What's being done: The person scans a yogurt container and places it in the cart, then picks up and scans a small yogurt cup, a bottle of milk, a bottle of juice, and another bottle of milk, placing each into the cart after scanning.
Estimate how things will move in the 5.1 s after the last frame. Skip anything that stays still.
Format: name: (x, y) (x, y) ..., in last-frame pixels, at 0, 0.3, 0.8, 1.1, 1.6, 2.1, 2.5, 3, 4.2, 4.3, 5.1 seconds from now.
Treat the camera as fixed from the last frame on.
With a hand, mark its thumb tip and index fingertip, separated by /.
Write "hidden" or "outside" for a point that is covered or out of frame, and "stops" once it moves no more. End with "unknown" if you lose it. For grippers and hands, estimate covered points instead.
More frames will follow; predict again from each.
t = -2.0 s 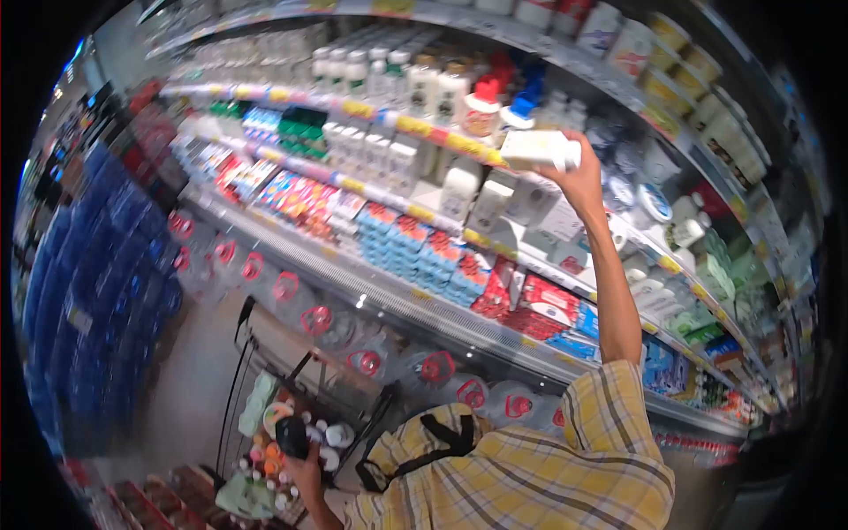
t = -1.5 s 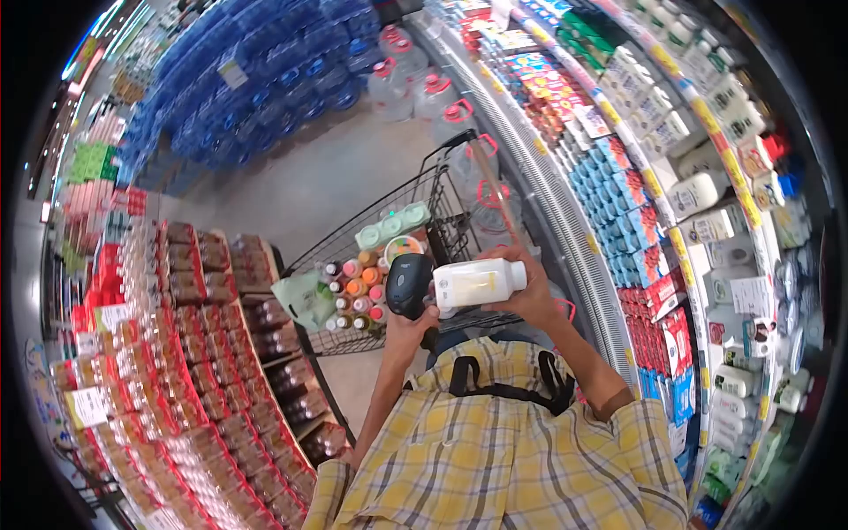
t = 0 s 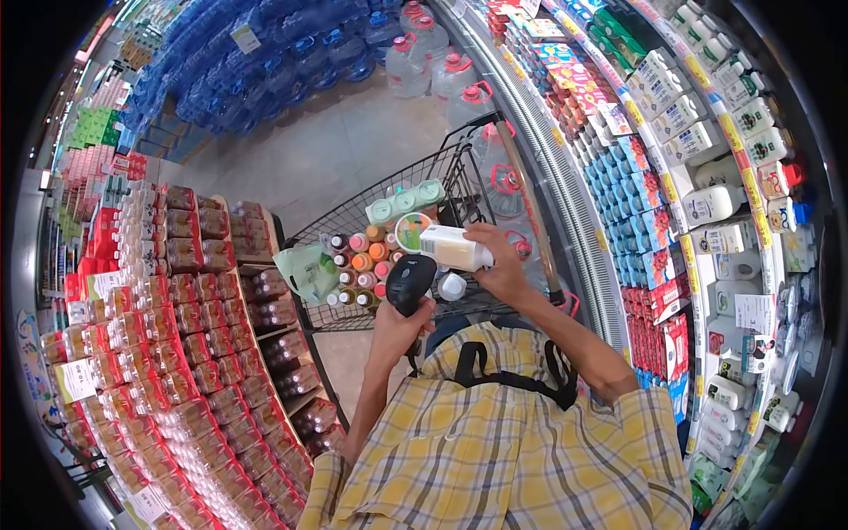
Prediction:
black handheld barcode scanner: (409, 282) (402, 284) (350, 319) (356, 334) (342, 342) (346, 336) (355, 320) (420, 263) (450, 289) (452, 291) (464, 277)
small white yogurt bottle with yellow label: (454, 248) (449, 256) (440, 275) (425, 292) (428, 292) (429, 292) (440, 289) (457, 282) hidden hidden hidden
white milk bottle with blue cap: (787, 215) (787, 215) (787, 215) (787, 215) (787, 215) (787, 215) (787, 215) (787, 215) (789, 213) (790, 213) (775, 230)
left hand: (431, 305)/(428, 307) (424, 304)/(421, 309) (371, 331)/(372, 335) (374, 345)/(372, 354) (360, 351)/(359, 359) (363, 347)/(361, 356) (375, 335)/(366, 343) (436, 288)/(428, 279) (465, 310)/(453, 301) (468, 310)/(455, 301) (482, 302)/(472, 290)
right hand: (467, 268)/(468, 237) (459, 273)/(460, 242) (442, 281)/(448, 253) (420, 303)/(423, 281) (427, 302)/(428, 284) (433, 297)/(428, 283) (426, 301)/(422, 284) (462, 298)/(471, 274) (779, 206)/(795, 233) (779, 206)/(794, 233) (770, 237)/(778, 229)

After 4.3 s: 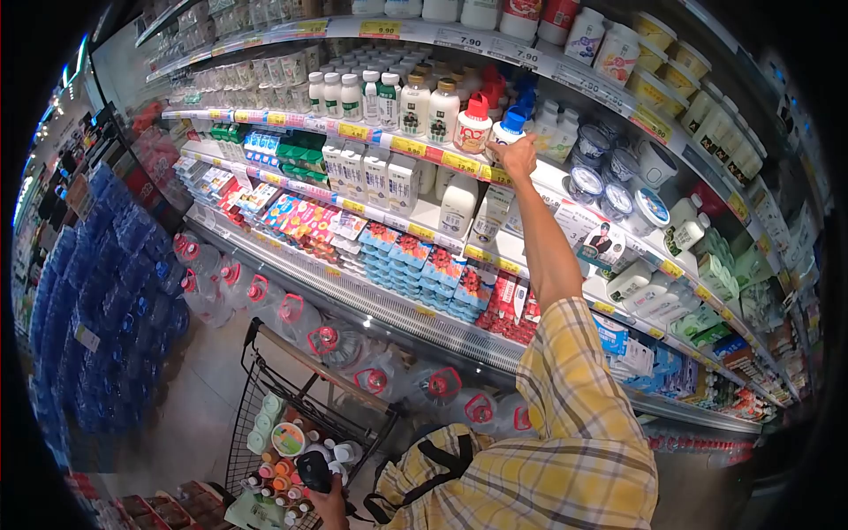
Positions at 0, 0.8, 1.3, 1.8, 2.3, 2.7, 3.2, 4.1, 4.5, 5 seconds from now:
black handheld barcode scanner: (314, 472) (302, 463) (269, 491) (261, 507) (271, 509) (272, 509) (287, 504) outside outside outside
white milk bottle with blue cap: (507, 132) (481, 182) (309, 446) (285, 479) (290, 472) (290, 475) (279, 452) (282, 473) (297, 492) (302, 492)
left hand: (334, 476)/(324, 476) (326, 469)/(317, 466) (301, 494)/(272, 476) (294, 503)/(274, 495) (309, 500)/(270, 485) (307, 500)/(274, 485) (305, 511)/(306, 510) outside outside outside
right hand: (489, 145)/(526, 140) (474, 199)/(484, 177) (331, 461)/(302, 434) (306, 496)/(275, 463) (296, 480)/(284, 457) (300, 484)/(285, 459) (291, 466)/(273, 440) (292, 486)/(274, 459) (311, 500)/(288, 486) (316, 495)/(294, 486)

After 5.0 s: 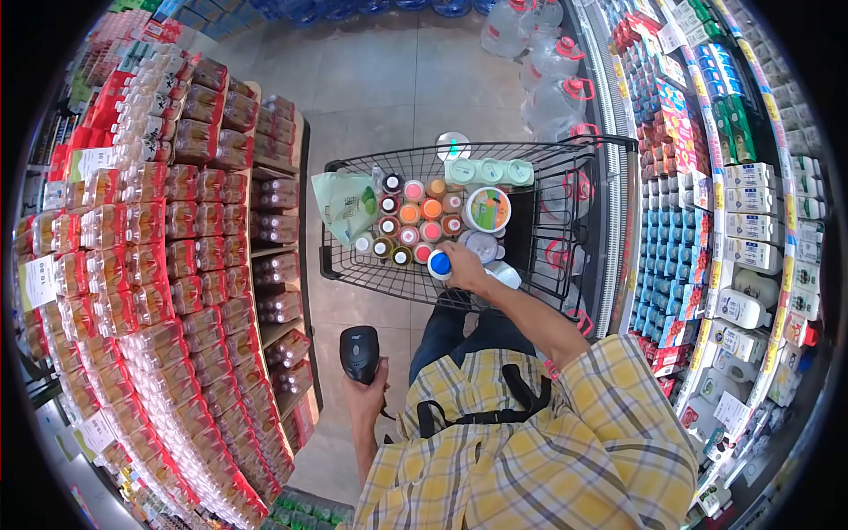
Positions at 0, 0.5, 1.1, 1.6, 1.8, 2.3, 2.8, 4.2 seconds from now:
black handheld barcode scanner: (359, 354) (357, 350) (358, 351) (365, 345) (367, 344) (393, 314) (562, 279) (589, 312)
white drink bottle with red cap: (799, 331) (799, 331) (799, 331) (799, 331) (799, 331) (799, 331) (799, 331) (748, 338)
left hand: (384, 361)/(383, 360) (380, 359)/(380, 357) (383, 359)/(377, 355) (388, 354)/(387, 352) (390, 351)/(389, 350) (414, 331)/(409, 329) (564, 309)/(554, 296) (596, 338)/(594, 319)
right hand: (446, 279)/(440, 248) (447, 259)/(441, 233) (449, 258)/(439, 233) (448, 261)/(438, 232) (447, 262)/(439, 233) (455, 272)/(454, 250) (640, 324)/(651, 302) (746, 362)/(752, 330)

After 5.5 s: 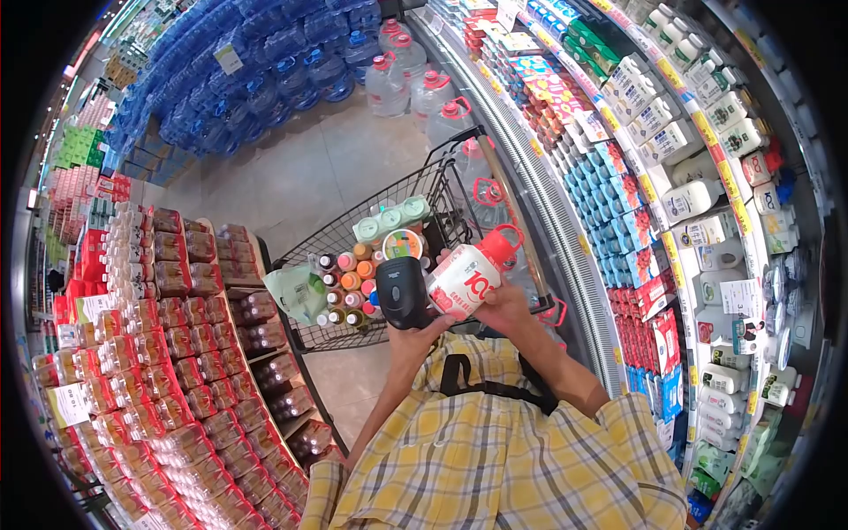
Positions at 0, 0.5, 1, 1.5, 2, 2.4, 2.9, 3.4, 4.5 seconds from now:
black handheld barcode scanner: (401, 291) (406, 305) (423, 310) (373, 319) (341, 364) (333, 386) (330, 377) (327, 373) (326, 364)
white drink bottle with red cap: (470, 276) (470, 280) (460, 251) (451, 251) (394, 262) (360, 272) (369, 270) (367, 274) (367, 262)
left hand: (452, 321)/(421, 285) (458, 324)/(428, 287) (435, 337)/(427, 325) (391, 337)/(387, 339) (358, 372)/(358, 380) (349, 390)/(351, 396) (345, 382)/(346, 385) (344, 376)/(346, 383) (343, 369)/(344, 376)
right hand: (487, 297)/(456, 255) (473, 294)/(464, 264) (459, 273)/(456, 241) (447, 268)/(446, 241) (384, 281)/(385, 245) (357, 280)/(351, 256) (364, 280)/(361, 253) (372, 272)/(368, 255) (370, 268)/(362, 246)

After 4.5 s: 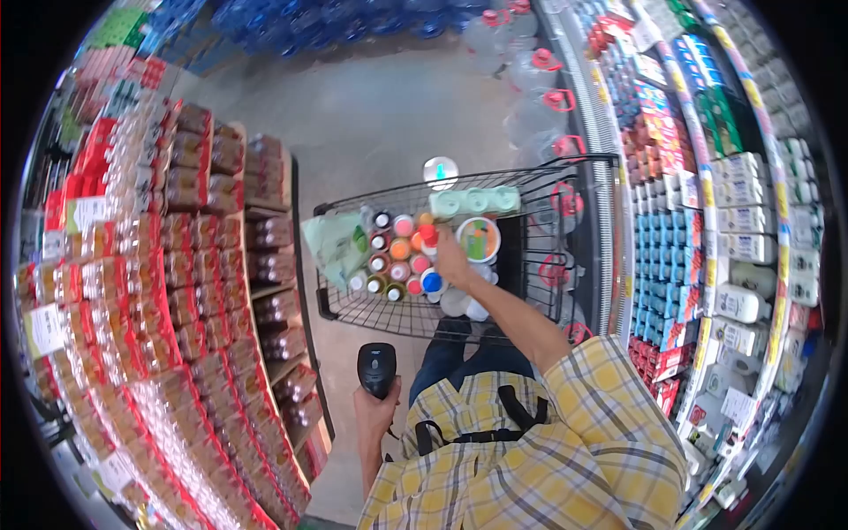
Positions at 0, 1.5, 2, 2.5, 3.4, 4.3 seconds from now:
black handheld barcode scanner: (376, 368) (554, 354) (558, 355) (565, 352) (471, 340) (483, 355)
tall white milk bottle with gold cap: hidden (821, 320) (821, 315) hidden (591, 396) (599, 349)
left hand: (398, 381)/(394, 386) (559, 376)/(551, 368) (565, 377)/(555, 366) (571, 375)/(562, 368) (513, 382)/(499, 345) (501, 383)/(495, 368)
right hand: (438, 253)/(439, 226) (812, 289)/(815, 311) (806, 284)/(809, 306) (804, 338)/(809, 334) (569, 383)/(573, 322) (570, 335)/(579, 296)

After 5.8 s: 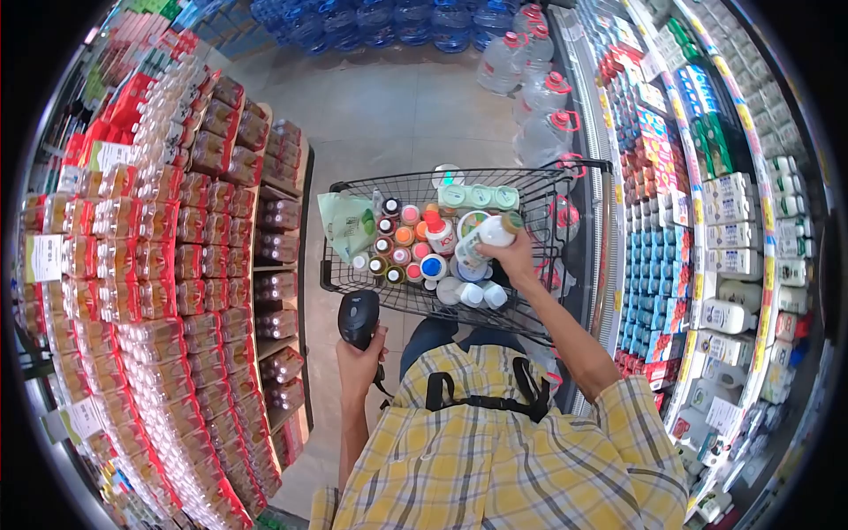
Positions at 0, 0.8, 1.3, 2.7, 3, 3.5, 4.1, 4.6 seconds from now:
black handheld barcode scanner: (358, 318) (346, 347) (346, 339) (351, 334) stops
tall white milk bottle with gold cap: (485, 241) (408, 194) (414, 192) (419, 190) (421, 189) (414, 188) (409, 187) (417, 188)
left hand: (382, 331)/(379, 324) (366, 352)/(367, 361) (365, 346)/(365, 353) (372, 341)/(368, 341) stops
right hand: (479, 247)/(495, 220) (399, 201)/(415, 180) (403, 195)/(424, 179) (407, 194)/(429, 180) (409, 193)/(432, 183) (404, 197)/(423, 184) stops

